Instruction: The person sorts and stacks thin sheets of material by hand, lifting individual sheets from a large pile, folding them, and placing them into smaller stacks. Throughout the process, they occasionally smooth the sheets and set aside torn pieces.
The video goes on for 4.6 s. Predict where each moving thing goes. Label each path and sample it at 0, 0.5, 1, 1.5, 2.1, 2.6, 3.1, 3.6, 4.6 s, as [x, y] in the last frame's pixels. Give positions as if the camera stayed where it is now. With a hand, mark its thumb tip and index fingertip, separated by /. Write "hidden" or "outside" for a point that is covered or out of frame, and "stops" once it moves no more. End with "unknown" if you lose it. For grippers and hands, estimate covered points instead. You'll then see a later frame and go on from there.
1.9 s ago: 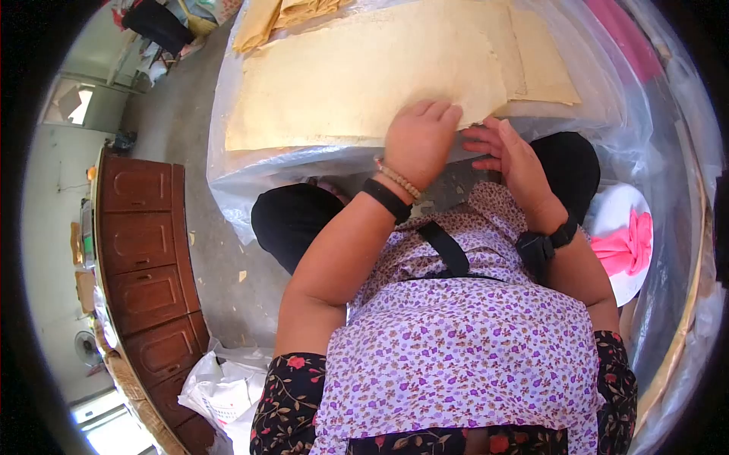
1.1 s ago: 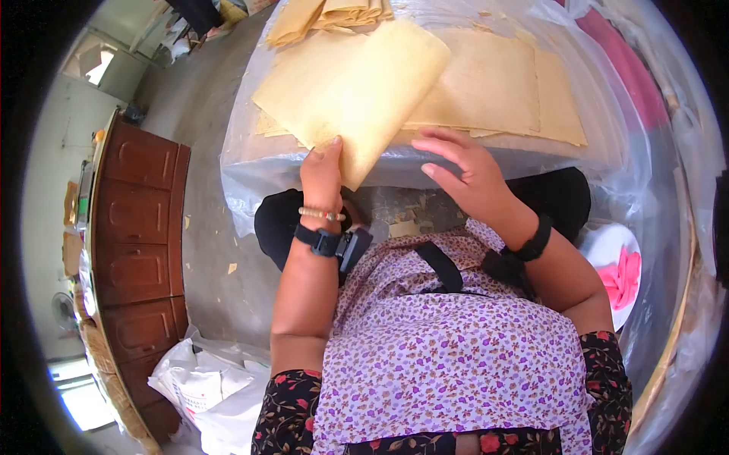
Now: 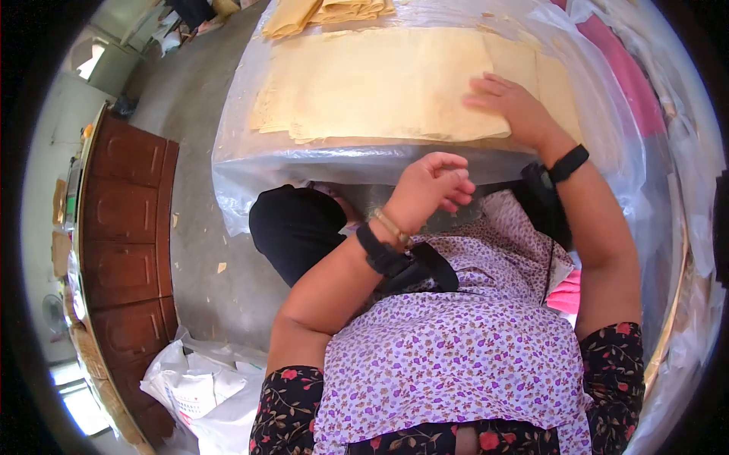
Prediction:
thin yellow sheet: [393, 85] [448, 85] [464, 96] [497, 120] [519, 104] [513, 99] [508, 114] [517, 118] [507, 118]
left hand: [463, 172]/[462, 167] [395, 134]/[375, 130] [352, 157]/[380, 130] [488, 202]/[508, 180] [435, 85]/[430, 87] [464, 112]/[478, 83] [436, 103]/[435, 100] [453, 135]/[449, 124] [472, 138]/[483, 106]
right hand: [498, 118]/[473, 99] [478, 160]/[470, 127] [473, 185]/[466, 149] [500, 190]/[494, 166] [547, 136]/[548, 138] [529, 165]/[531, 129] [558, 126]/[554, 128] [572, 135]/[561, 129] [493, 134]/[494, 104]

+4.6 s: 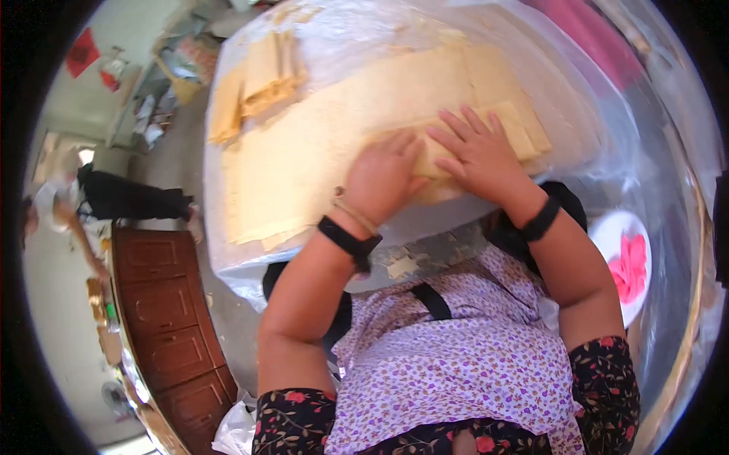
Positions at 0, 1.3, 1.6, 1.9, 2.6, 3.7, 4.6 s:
thin yellow sheet: [444, 146] [319, 47] stops
thin yellow sheet: [325, 136] [325, 136] [325, 136] [374, 139] [390, 121] [378, 85] [309, 140]
left hand: [420, 175]/[420, 140] [428, 165]/[424, 152] [445, 171]/[441, 156] [444, 171]/[442, 164] [432, 165]/[429, 153] [362, 92]/[349, 96] [319, 183]/[331, 180]
right hand: [442, 160]/[435, 128] [521, 133]/[510, 124] [501, 127]/[489, 118] [495, 126]/[482, 116] [476, 155]/[471, 149] [433, 133]/[434, 116] [388, 125]/[399, 116]

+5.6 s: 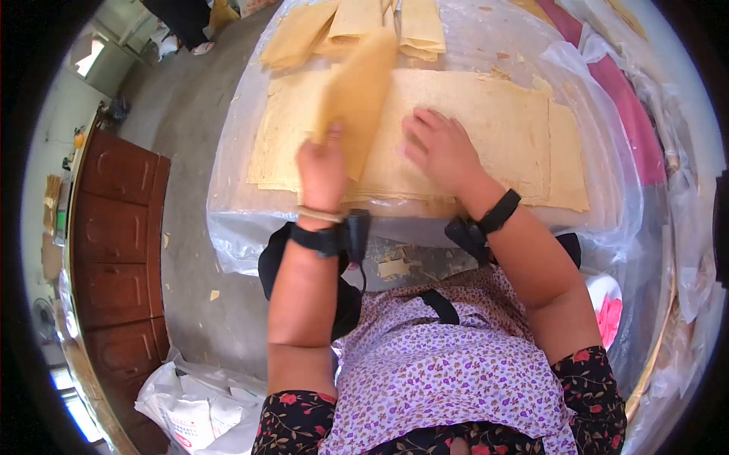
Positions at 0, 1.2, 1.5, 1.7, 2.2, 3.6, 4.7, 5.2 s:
thin yellow sheet: [355, 100] [239, 26] [403, 140] [422, 139] [451, 150] [472, 153] [493, 166] [499, 166]
left hand: [339, 125]/[342, 131] [249, 86]/[258, 48] [470, 179]/[461, 166] [454, 215]/[460, 177] [401, 224]/[410, 211] [411, 154]/[398, 162] [435, 142]/[423, 153] [440, 147]/[424, 142]
right hand: [404, 140]/[409, 116] [422, 136]/[426, 109] [483, 147]/[472, 143] [493, 144]/[495, 126] [460, 245]/[459, 212] [518, 160]/[525, 162] [537, 163]/[535, 164] [485, 187]/[489, 154]

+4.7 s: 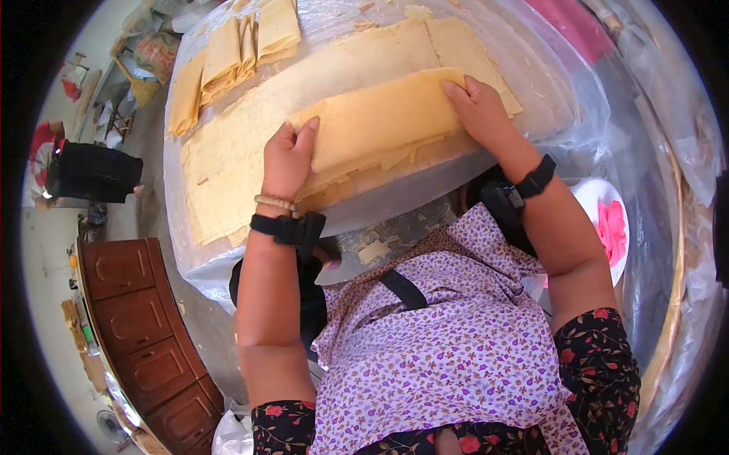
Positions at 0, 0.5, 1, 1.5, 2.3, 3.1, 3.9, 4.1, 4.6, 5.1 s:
thin yellow sheet: [382, 119] [388, 118] [382, 105] [257, 24] [243, 46] stops
thin yellow sheet with torn edge: [256, 131] [256, 131] [256, 131] [256, 131] [256, 131] [256, 131] [244, 152] [247, 155] [251, 153] [255, 151]
large pile of yellow sheets: [342, 119] [342, 119] [342, 119] [342, 119] [342, 119] [326, 116] [315, 118] [315, 123] [313, 126] [306, 131]
left hand: [315, 126]/[313, 142] [328, 126]/[313, 129] [351, 137]/[356, 109] [245, 47]/[218, 51] [188, 242]/[183, 233] [175, 204]/[183, 205] [170, 226]/[170, 205] [178, 234]/[168, 213] [177, 226]/[168, 208] [170, 217]/[174, 207]
right hand: [444, 89]/[447, 92] [386, 146]/[374, 109] [415, 125]/[406, 107] [448, 88]/[441, 73] [427, 97]/[426, 88] [440, 85]/[442, 77] [444, 81]/[446, 75] stops

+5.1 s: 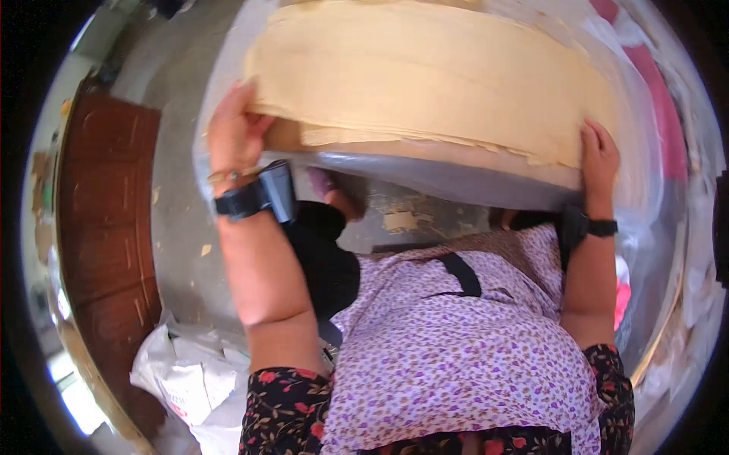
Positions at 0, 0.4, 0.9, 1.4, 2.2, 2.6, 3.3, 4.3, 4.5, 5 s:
thin yellow sheet with torn edge: [427, 74] [453, 81] [504, 97] [504, 97] [502, 81] [512, 77] [505, 56] [445, 47] [449, 47] [466, 45]
large pile of yellow sheets: [433, 82] [454, 91] [459, 94] stops
left hand: [248, 85]/[255, 76] [255, 76]/[249, 83] [433, 102]/[440, 88] [480, 139]/[488, 125] [490, 118]/[495, 110] [493, 114]/[502, 105] [489, 118]/[498, 112] stops
right hand: [587, 129]/[588, 121] [597, 146]/[591, 137] [574, 179]/[561, 164] [563, 181]/[547, 164] [514, 178]/[522, 153] [501, 152]/[511, 129] [582, 96]/[570, 92] [548, 34]/[552, 37] [548, 41]/[549, 47] [551, 49]/[546, 57]

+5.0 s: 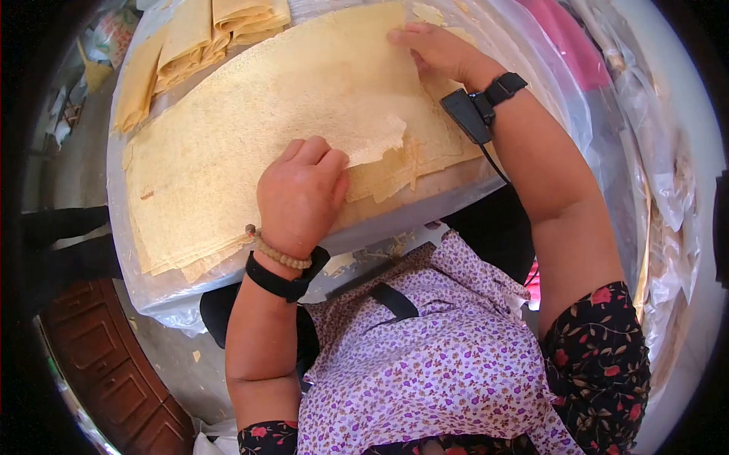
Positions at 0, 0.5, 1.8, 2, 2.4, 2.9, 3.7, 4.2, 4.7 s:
thin yellow sheet with torn edge: [273, 114] [280, 119] [293, 128] [276, 130] [180, 134] [166, 107] [240, 78] [167, 156] [161, 151]
left hand: [338, 173]/[342, 165] [340, 174]/[341, 169] [335, 195]/[344, 173] [323, 191]/[329, 163] [184, 171]/[178, 156] [126, 137]/[131, 124] [234, 138]/[243, 133] [121, 186]/[124, 166] [129, 165]/[130, 146]
right hand: [387, 42]/[390, 51] [392, 75]/[397, 80] [397, 113]/[396, 113] [381, 85]/[371, 87] [304, 188]/[289, 156] [245, 150]/[244, 131] [315, 97]/[302, 119] [345, 121]/[336, 138] [191, 172]/[196, 157]

